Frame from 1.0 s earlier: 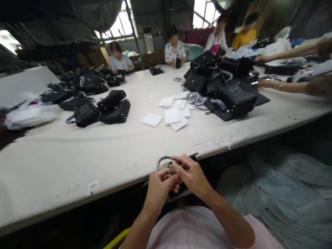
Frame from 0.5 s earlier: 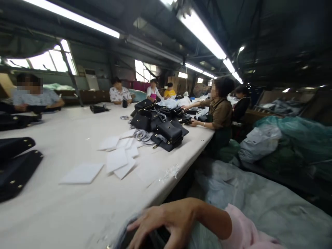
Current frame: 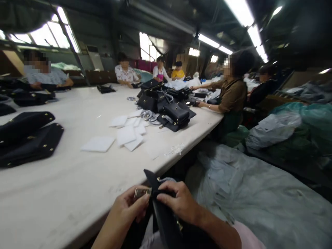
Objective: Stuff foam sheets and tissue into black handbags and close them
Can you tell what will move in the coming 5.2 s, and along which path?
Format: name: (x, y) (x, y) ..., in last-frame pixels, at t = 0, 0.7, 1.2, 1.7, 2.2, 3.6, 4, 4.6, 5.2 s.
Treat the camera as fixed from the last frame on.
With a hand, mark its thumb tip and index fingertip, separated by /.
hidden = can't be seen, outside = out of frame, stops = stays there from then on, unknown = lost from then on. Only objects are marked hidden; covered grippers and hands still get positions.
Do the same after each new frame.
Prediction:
black handbag with gold clasp: (174, 221) (179, 196) (180, 183) (176, 181) (166, 198) hidden hidden (154, 210) (164, 201)
right hand: (158, 198)/(157, 196) (160, 193)/(156, 189) (156, 192)/(150, 187) (152, 195)/(147, 189) (142, 190)/(140, 188) unknown

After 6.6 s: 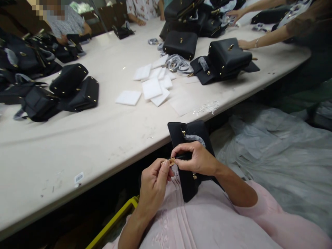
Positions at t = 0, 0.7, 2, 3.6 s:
black handbag with gold clasp: (191, 158) (192, 157) (192, 154) (156, 92)
left hand: (167, 163)/(171, 173) (172, 163)/(176, 170) (173, 159)/(179, 166) (151, 101)/(166, 103)
right hand: (176, 160)/(172, 159) (178, 161)/(176, 159) (180, 157)/(177, 154) unknown

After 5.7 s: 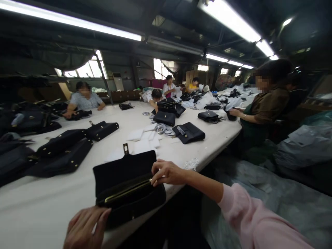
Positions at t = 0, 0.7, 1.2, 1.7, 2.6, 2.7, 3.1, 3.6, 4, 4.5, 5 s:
black handbag with gold clasp: (130, 190) (131, 194) (129, 183) (130, 184) (132, 188) (133, 188) (148, 198) (147, 193) (128, 193) (127, 188) (130, 188)
white foam sheet: (146, 147) (146, 147) (146, 147) (141, 137) (122, 193) (120, 191) (136, 196) (130, 192) (129, 192) (128, 191) (127, 190)
left hand: (108, 209)/(108, 205) (132, 217)/(134, 208) (125, 198)/(129, 192) unknown
right hand: (153, 185)/(151, 183) (142, 186)/(141, 183) (149, 146)/(152, 146) (141, 141)/(144, 137) (139, 198)/(130, 200) (133, 197)/(123, 198) (143, 193)/(144, 191) (138, 199)/(136, 201) (132, 193)/(127, 199) (135, 190)/(136, 184) (141, 184)/(140, 183)

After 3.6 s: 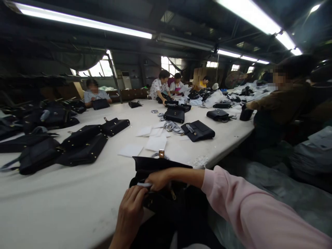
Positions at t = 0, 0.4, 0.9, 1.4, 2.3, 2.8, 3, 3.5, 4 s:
black handbag with gold clasp: (161, 187) (144, 185) (143, 181) (145, 181) (144, 182) (144, 178) (145, 181) (143, 184) (142, 187)
left hand: (143, 194)/(148, 192) (132, 192)/(135, 191) (133, 193)/(135, 192) (134, 187)/(137, 187) (148, 190)/(152, 182) (151, 187)/(154, 189) (154, 185)/(157, 186) (156, 187)/(156, 179) (161, 191)/(166, 188)
right hand: (153, 192)/(150, 193) (147, 186)/(143, 190) (150, 183)/(151, 178) (155, 178)/(154, 177) (168, 184)/(168, 178) (164, 184)/(170, 169) (167, 184)/(170, 173) (168, 186)/(164, 181) (169, 191)/(166, 187)

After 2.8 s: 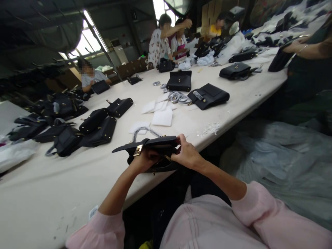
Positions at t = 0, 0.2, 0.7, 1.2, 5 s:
black handbag with gold clasp: (151, 152) (152, 154) (149, 158) (151, 159) hidden
left hand: (160, 159)/(163, 160) (162, 157)/(166, 157) (163, 159)/(163, 152) (169, 161)/(174, 158) (93, 134)/(94, 135)
right hand: (172, 155)/(176, 141) (175, 155)/(176, 145) (176, 157)/(171, 153) (177, 161)/(174, 158) unknown

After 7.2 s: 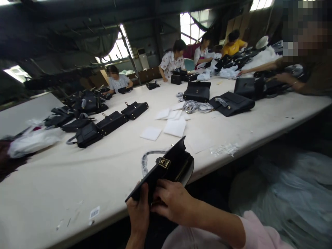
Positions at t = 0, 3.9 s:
black handbag with gold clasp: (163, 176) (169, 169)
white foam sheet: (175, 127) (147, 163)
left hand: (147, 184)/(148, 190) (157, 177)/(164, 174)
right hand: (153, 211)/(155, 203) (156, 161)/(155, 160)

